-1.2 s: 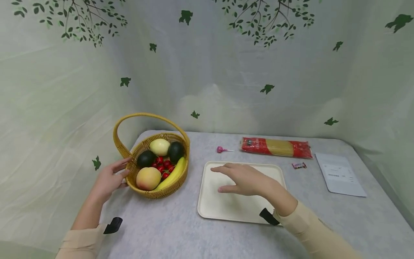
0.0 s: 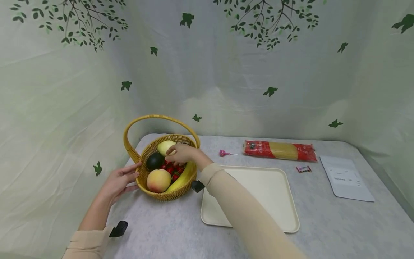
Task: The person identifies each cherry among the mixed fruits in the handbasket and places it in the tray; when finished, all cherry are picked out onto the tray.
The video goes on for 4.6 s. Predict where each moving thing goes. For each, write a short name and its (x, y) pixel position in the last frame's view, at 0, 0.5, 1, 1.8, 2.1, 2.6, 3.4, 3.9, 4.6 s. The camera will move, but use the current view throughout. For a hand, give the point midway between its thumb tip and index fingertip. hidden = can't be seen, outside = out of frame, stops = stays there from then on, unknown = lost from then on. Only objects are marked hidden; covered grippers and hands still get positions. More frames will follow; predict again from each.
red cherry: hidden hidden hidden hidden hidden hidden hidden (172, 162) (199, 172)
right hand: (160, 157) (158, 158) (156, 161) (158, 166) (158, 170) (157, 169) (160, 161) (165, 164) (192, 175)

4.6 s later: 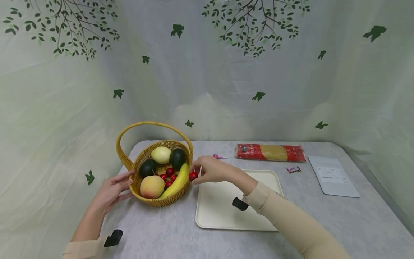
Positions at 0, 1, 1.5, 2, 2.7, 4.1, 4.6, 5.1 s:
red cherry: (193, 176) (207, 186) (206, 187) stops
right hand: (186, 179) (201, 189) (199, 189) (199, 188) (195, 182) (156, 167) (153, 169) (152, 172)

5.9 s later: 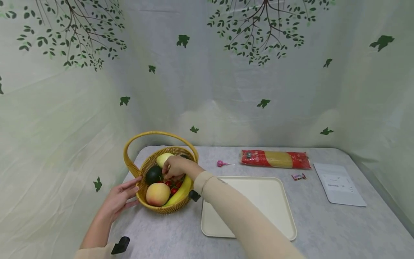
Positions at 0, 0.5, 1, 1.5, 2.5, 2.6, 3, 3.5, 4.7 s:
red cherry: hidden hidden (171, 173) (178, 174) (210, 180) (213, 182) (219, 188) (219, 193) (220, 192)
right hand: (159, 176) (160, 173) (162, 174) (170, 177) (202, 184) (205, 184) (212, 190) (212, 194) (203, 182)

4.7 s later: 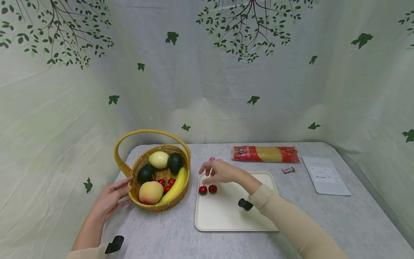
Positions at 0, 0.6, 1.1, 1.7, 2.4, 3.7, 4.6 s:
right hand: (196, 179) (164, 180) (151, 175) (149, 178) stops

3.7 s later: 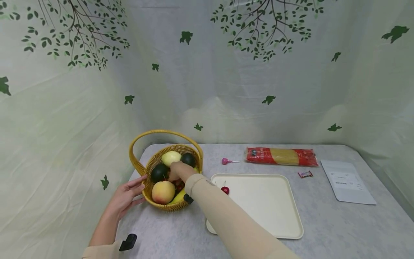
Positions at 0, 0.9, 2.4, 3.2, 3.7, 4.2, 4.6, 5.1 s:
red cherry: hidden (174, 181) (182, 174) (210, 177) (228, 180) (235, 185) (236, 189) (235, 190)
right hand: (166, 181) (165, 179) (176, 176) (202, 179) (220, 182) (228, 187) (229, 190) (228, 191)

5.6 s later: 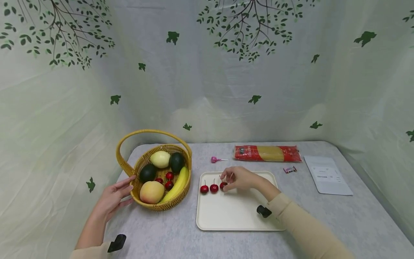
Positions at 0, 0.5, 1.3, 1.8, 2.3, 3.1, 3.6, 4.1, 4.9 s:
right hand: (216, 185) (197, 177) (157, 180) (152, 177) (153, 179) (159, 181) (159, 181) (158, 178) (171, 179)

